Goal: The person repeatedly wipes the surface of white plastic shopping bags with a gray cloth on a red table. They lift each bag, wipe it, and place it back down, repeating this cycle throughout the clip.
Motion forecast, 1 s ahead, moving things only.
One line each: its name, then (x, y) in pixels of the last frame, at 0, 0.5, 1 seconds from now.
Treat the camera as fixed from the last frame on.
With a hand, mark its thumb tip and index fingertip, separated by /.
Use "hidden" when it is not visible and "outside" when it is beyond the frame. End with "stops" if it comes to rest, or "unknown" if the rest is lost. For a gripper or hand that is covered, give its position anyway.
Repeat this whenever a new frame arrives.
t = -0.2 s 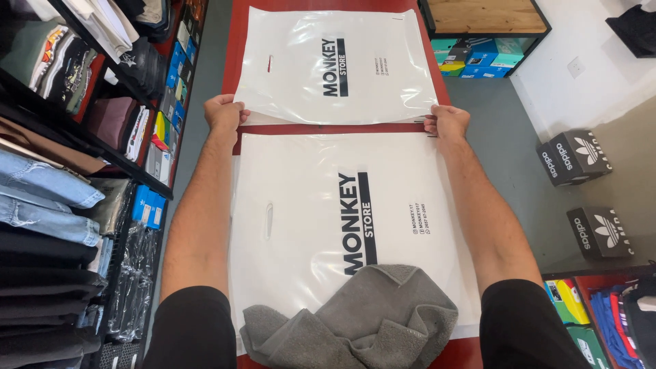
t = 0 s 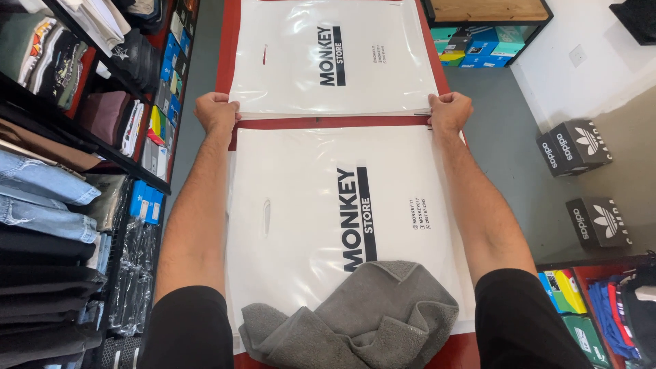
left hand: (234, 104)/(228, 97) (240, 108)/(233, 101) (262, 118)/(237, 93)

